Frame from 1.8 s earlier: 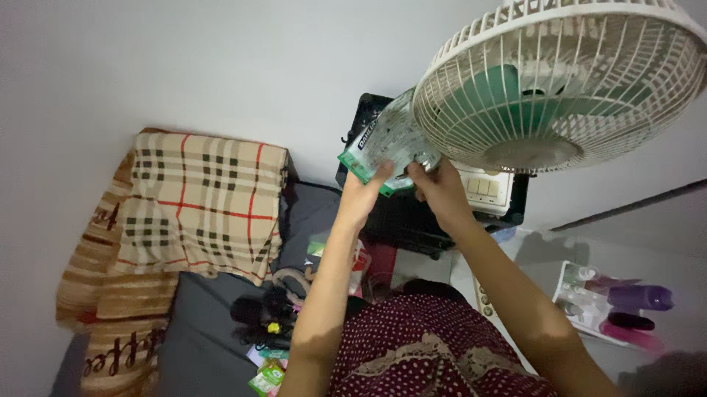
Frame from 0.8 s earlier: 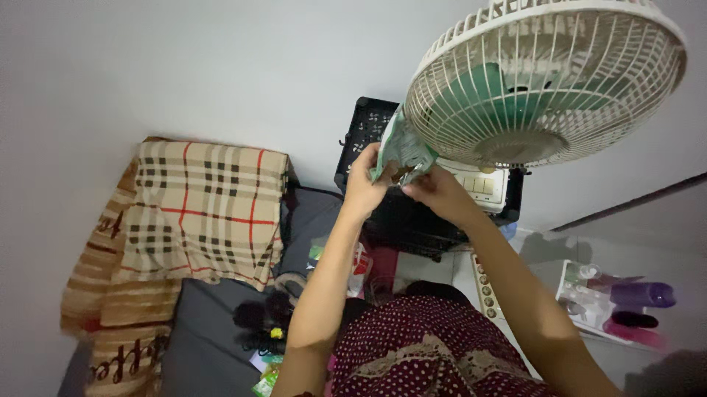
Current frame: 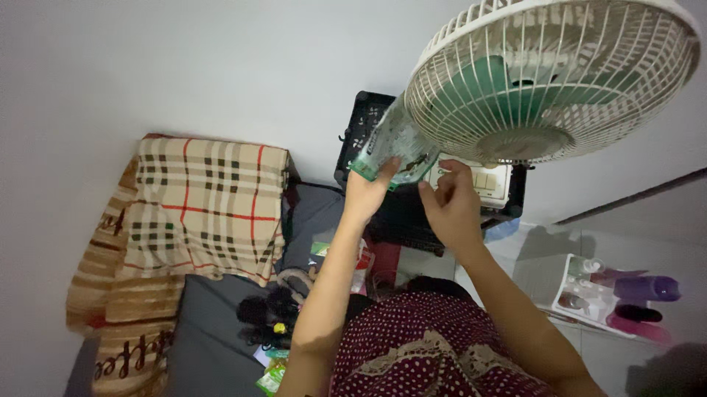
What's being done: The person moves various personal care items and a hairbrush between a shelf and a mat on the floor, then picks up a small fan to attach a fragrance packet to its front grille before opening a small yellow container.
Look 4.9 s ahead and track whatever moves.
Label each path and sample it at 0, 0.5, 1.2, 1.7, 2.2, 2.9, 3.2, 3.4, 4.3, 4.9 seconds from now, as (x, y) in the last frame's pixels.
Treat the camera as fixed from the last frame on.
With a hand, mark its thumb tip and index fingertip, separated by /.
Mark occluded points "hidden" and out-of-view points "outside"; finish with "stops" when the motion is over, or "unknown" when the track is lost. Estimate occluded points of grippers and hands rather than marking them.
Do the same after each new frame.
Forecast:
green Dahlia fragrance packet: (395, 146) (393, 146) (391, 133) (391, 133) (393, 132) (388, 131) (387, 135) (386, 140) (402, 153) (394, 148)
left hand: (395, 161)/(395, 149) (396, 162)/(395, 149) (402, 176)/(398, 164) (397, 168)/(395, 158) (396, 165)/(392, 156) (393, 165)/(393, 161) (384, 162)/(391, 154) (387, 165)/(389, 147) (396, 175)/(399, 162) (392, 176)/(387, 157)
right hand: (422, 184)/(437, 166) (414, 171)/(413, 163) (436, 164)/(427, 151) (423, 169)/(416, 161) (408, 160)/(410, 175) (408, 159)/(416, 180) (415, 159)/(413, 155) (418, 162)/(415, 147) (421, 170)/(412, 163) (425, 175)/(418, 167)

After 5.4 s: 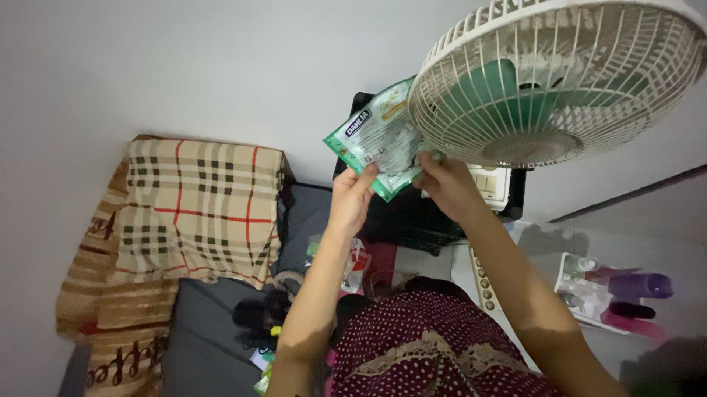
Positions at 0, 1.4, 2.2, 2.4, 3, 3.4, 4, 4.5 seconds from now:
left hand: (372, 168)/(379, 161) (392, 177)/(390, 176) (388, 170)/(385, 161) (393, 158)/(388, 145) (386, 154)/(391, 143) (387, 158)/(382, 140) (386, 161)/(380, 145) (364, 153)/(369, 148)
right hand: (425, 156)/(422, 155) (406, 165)/(405, 165) (407, 172)/(409, 179) (409, 173)/(408, 179) (408, 177)/(406, 180) (418, 175)/(416, 176) (424, 162)/(428, 158) (430, 148)/(424, 151)

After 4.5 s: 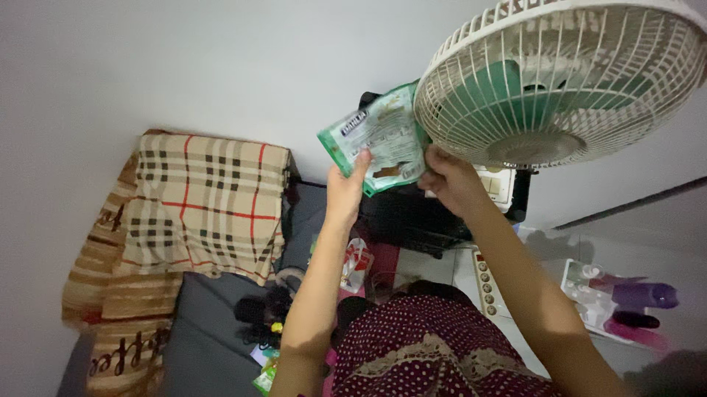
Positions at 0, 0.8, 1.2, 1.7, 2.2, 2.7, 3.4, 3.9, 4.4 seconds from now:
green Dahlia fragrance packet: (379, 138) (391, 143) (380, 135) (379, 138) (386, 146) (393, 145) (402, 154) (398, 153) (391, 140)
left hand: (367, 154)/(372, 150) (387, 177)/(381, 163) (378, 173)/(377, 165) (378, 171)/(382, 165) (374, 169)/(377, 162) (388, 169)/(392, 162) (389, 174)/(388, 159) (386, 175)/(385, 155) (386, 164)/(387, 160)
right hand: (432, 151)/(426, 153) (427, 148)/(429, 161) (426, 160)/(414, 148) (413, 159)/(406, 158) (403, 167)/(406, 164) (397, 163)/(402, 154) (393, 164)/(400, 156) (407, 163)/(406, 155) (402, 167)/(403, 154)

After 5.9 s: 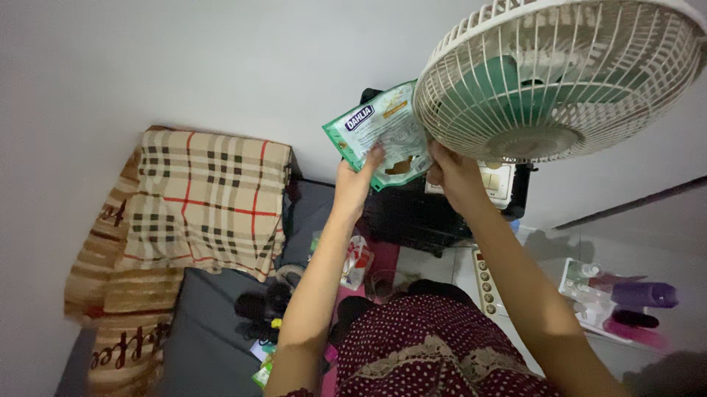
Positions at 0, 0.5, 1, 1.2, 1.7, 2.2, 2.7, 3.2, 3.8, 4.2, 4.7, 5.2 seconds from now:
green Dahlia fragrance packet: (382, 136) (382, 128) (389, 128) (386, 117) (387, 124) (394, 130) (396, 127) (387, 120) (398, 122) (392, 119) (401, 98) (387, 120)
left hand: (377, 151)/(380, 145) (383, 149)/(381, 140) (386, 164)/(380, 140) (394, 158)/(385, 139) (386, 142)/(389, 135) (387, 142)/(389, 132) (403, 140)/(403, 127) (392, 133)/(392, 123) (389, 140)/(387, 123) (378, 149)/(375, 133) (401, 136)/(390, 115) (371, 140)/(371, 129)
right hand: (436, 143)/(434, 151) (423, 147)/(426, 152) (435, 149)/(433, 154) (428, 150)/(430, 154) (405, 163)/(404, 166) (403, 173)/(405, 165) (408, 170)/(412, 169) (413, 179)/(418, 180) (451, 170)/(443, 165) (468, 163)/(450, 163) (460, 146)/(460, 157) (431, 167)/(447, 167)

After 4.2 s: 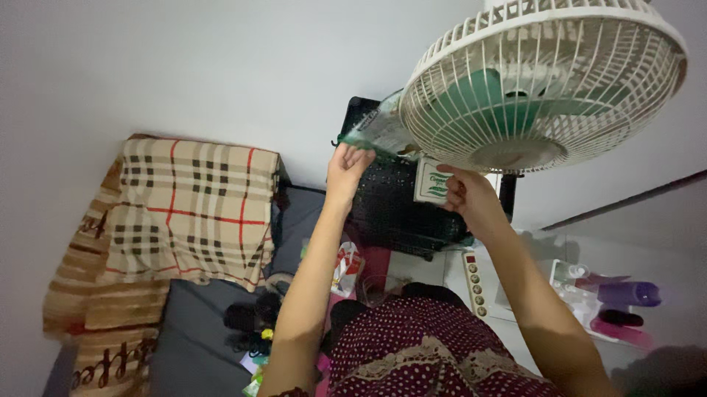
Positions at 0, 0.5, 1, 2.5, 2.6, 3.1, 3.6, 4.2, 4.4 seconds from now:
green Dahlia fragrance packet: (381, 128) (390, 107) (377, 129) (380, 137) (380, 136) (375, 146) (388, 151) stops
left hand: (368, 157)/(365, 142) (391, 144)/(380, 124) (361, 149)/(361, 138) (381, 165)/(378, 158) (379, 166)/(378, 157) (384, 166)/(381, 153) (391, 168)/(387, 165) (387, 163)/(386, 162) (388, 166)/(386, 170)
right hand: (456, 170)/(439, 170) (449, 153)/(449, 165) (420, 174)/(436, 175) (398, 168)/(399, 164) (397, 169)/(397, 167) (406, 167)/(404, 165) (409, 174)/(407, 173) (405, 172)/(403, 166) (401, 171)/(404, 166)

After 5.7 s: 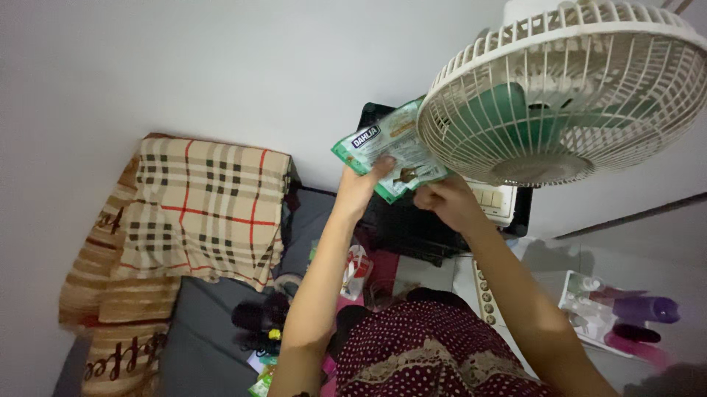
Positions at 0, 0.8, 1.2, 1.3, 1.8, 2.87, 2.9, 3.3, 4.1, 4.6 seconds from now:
left hand: (390, 163)/(390, 149) (382, 155)/(384, 154) (400, 174)/(401, 167) (402, 174)/(402, 166) (404, 171)/(402, 164) (407, 160)/(404, 147) (407, 160)/(404, 146) (405, 165)/(404, 148) (394, 159)/(399, 155) (403, 162)/(400, 148)
right hand: (433, 182)/(431, 179) (443, 167)/(450, 177) (439, 171)/(444, 176) (438, 172)/(442, 176) (443, 166)/(445, 173) (437, 167)/(439, 171) (437, 168)/(438, 171) (449, 164)/(450, 169) stops

